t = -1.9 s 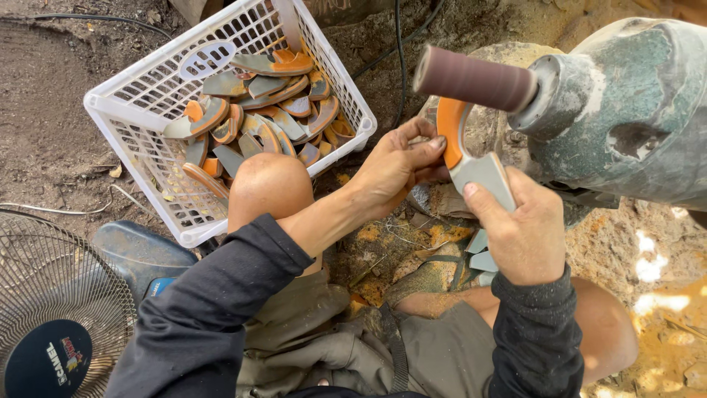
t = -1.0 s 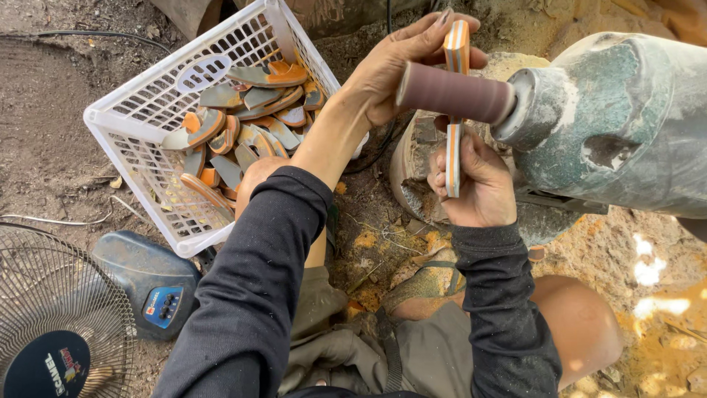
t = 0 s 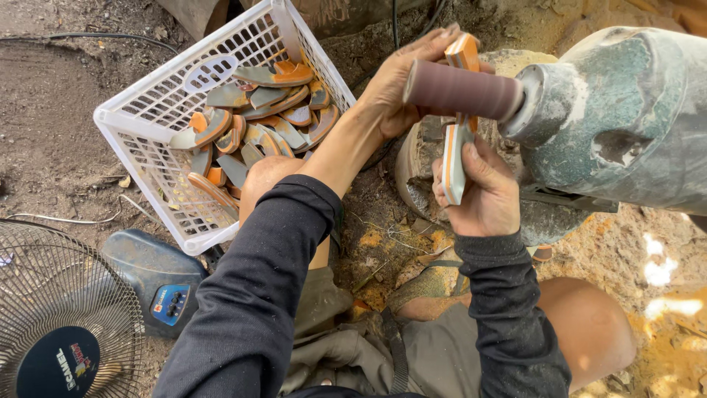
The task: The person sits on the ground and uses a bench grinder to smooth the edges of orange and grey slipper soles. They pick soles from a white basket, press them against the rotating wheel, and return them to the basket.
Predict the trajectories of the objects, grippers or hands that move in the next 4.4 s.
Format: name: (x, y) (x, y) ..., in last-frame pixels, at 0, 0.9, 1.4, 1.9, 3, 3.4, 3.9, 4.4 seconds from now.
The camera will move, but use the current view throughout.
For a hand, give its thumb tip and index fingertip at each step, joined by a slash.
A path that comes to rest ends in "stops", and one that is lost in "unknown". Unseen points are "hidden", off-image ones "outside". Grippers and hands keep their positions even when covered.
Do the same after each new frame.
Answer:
curved orange and grey layered sole piece: (462, 119) (458, 126) (456, 152) (463, 112) (454, 156) (441, 167) (444, 159) (444, 166)
left hand: (445, 32)/(470, 41) (448, 37)/(470, 44) (454, 78)/(478, 89) (445, 21)/(468, 27) (456, 77)/(477, 93) (441, 113)/(458, 105) (449, 98)/(463, 102) (447, 110)/(463, 104)
right hand: (475, 146)/(453, 131) (463, 155)/(447, 135) (451, 179)/(439, 154) (473, 139)/(455, 121) (450, 181)/(438, 158) (455, 159)/(423, 175) (466, 133)/(433, 154) (464, 150)/(432, 174)

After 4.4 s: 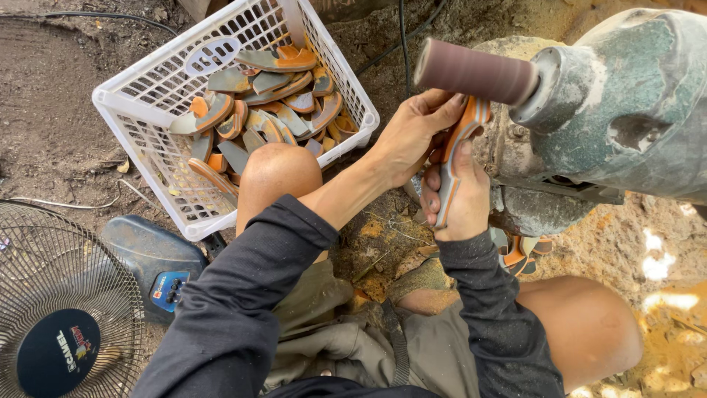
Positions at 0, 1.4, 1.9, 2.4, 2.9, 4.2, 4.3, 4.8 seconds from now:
curved orange and grey layered sole piece: (452, 157) (499, 57) (500, 57) (485, 75) (482, 62) (458, 100) (444, 106) (456, 119)
left hand: (458, 100)/(474, 95) (462, 65)/(477, 58) (460, 77)/(464, 87) (455, 91)/(465, 93) (469, 89)/(474, 86) (445, 104)/(454, 95) (436, 107)/(445, 101) (412, 85)/(416, 74)
right hand: (474, 141)/(440, 165) (439, 110)/(438, 113) (439, 116)/(442, 122) (431, 138)/(434, 141) (463, 123)/(463, 118) (444, 135)/(440, 134) (466, 128)/(460, 126) (487, 156)/(473, 145)

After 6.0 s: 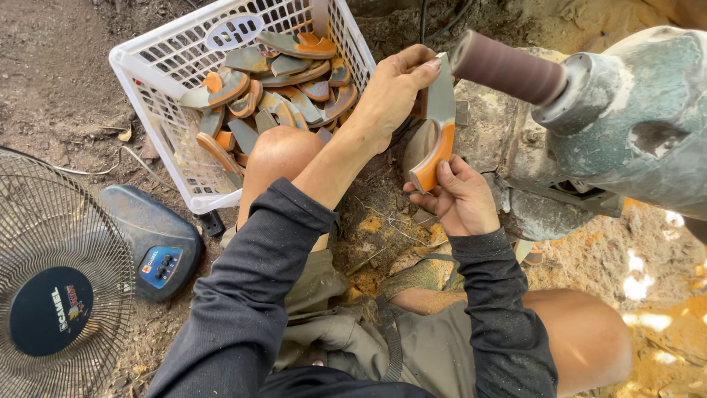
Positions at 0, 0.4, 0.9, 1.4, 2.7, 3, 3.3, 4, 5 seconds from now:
curved orange and grey layered sole piece: (441, 124) (463, 135) (493, 113) (500, 110) (487, 140) (492, 122) (500, 106) (485, 129) (498, 109)
left hand: (434, 63)/(444, 68) (449, 74)/(462, 67) (486, 86)/(497, 83) (493, 77)/(503, 53) (493, 85)/(506, 89) (493, 75)/(500, 79) (490, 67)/(505, 49) (486, 85)/(494, 83) (494, 70)/(505, 55)
right hand: (448, 161)/(430, 159) (454, 162)/(447, 152) (465, 123)/(461, 135) (474, 112)/(469, 125) (463, 135)/(461, 151) (471, 121)/(467, 133) (477, 107)/(471, 115) (460, 127)/(457, 142) (471, 120)/(472, 135)

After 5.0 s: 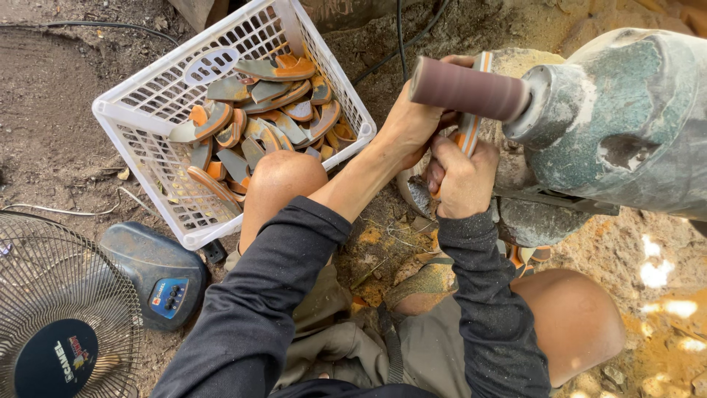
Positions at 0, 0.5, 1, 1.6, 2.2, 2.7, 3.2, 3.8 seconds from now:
curved orange and grey layered sole piece: (470, 126) (465, 165) (458, 129) (464, 144) (458, 155) (465, 140) (439, 178) (457, 166)
left hand: (462, 86)/(472, 68) (463, 130)/(481, 115) (459, 92)/(465, 93) (463, 105)/(476, 105) (458, 106)/(464, 103) (454, 94)/(463, 86) (446, 133)/(452, 120) (458, 108)/(462, 117)
right hand: (442, 141)/(444, 157) (432, 186)/(430, 207) (444, 159)/(450, 175) (449, 172)/(454, 184) (432, 155)/(432, 163) (436, 146)/(439, 149) (453, 169)/(440, 166) (474, 130)/(449, 135)

